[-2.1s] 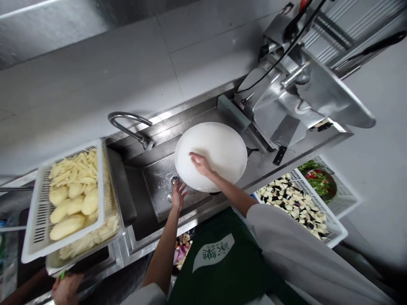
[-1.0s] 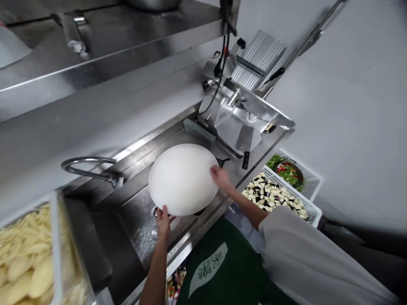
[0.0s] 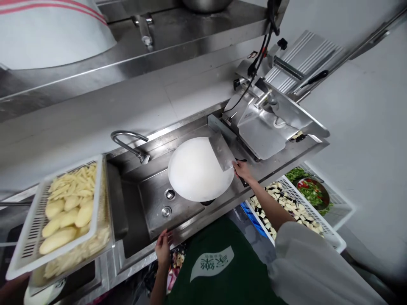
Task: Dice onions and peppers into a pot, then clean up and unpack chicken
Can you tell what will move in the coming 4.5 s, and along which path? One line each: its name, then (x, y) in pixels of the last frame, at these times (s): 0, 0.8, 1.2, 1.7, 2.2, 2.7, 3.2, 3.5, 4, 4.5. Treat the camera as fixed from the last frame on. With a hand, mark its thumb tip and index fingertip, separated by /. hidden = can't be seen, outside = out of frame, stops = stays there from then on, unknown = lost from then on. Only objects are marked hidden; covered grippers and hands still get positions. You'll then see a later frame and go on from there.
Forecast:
black-handled cleaver: (223, 153) (197, 165) (233, 172) (225, 174) (183, 178) (198, 170) (200, 170) (194, 165) (153, 179) (147, 181)
curved metal faucet: (118, 133) (118, 133) (118, 133) (118, 133) (118, 133) (118, 133) (118, 134) (113, 141) (107, 144) (107, 144)
left hand: (166, 230)/(166, 230) (159, 240)/(159, 237) (159, 244)/(159, 242) (155, 238)/(157, 236) (142, 224)/(145, 221) (149, 158)/(150, 157) (148, 149)/(147, 146) (137, 147)/(135, 147) (149, 182)/(149, 173) (150, 180)/(151, 170)
right hand: (231, 162)/(236, 167) (201, 173)/(202, 177) (232, 181)/(236, 188) (224, 184)/(227, 192) (187, 190)/(190, 194) (200, 180)/(206, 184) (202, 181)/(207, 185) (200, 183)/(200, 183) (171, 177)/(171, 176) (161, 179)/(161, 177)

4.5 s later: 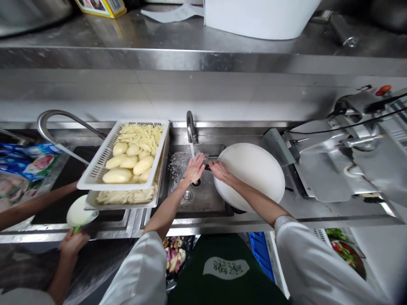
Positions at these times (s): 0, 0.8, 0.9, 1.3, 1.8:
black-handled cleaver: (197, 164) (189, 150) (189, 149) (197, 156) (217, 160)
left hand: (203, 164)/(204, 155) (174, 221)/(176, 211) (173, 224)/(175, 213) (187, 187)/(184, 181) (208, 174)/(204, 177)
right hand: (212, 168)/(211, 165) (204, 164)/(209, 166) (202, 164)/(208, 167) (205, 169)/(210, 173) (225, 180)/(223, 185)

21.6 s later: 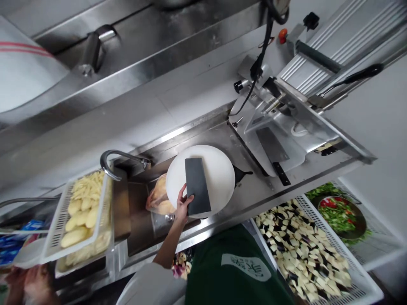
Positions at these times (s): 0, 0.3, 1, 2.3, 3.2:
steel-handled cleaver: hidden (314, 274) (201, 178) (197, 171) (228, 167)
gray sharpening stone: (197, 185) (192, 189) stops
left hand: (194, 193)/(187, 182) (186, 197)/(185, 191) (212, 172)/(210, 160) (204, 161)/(207, 154) (201, 191)/(189, 178)

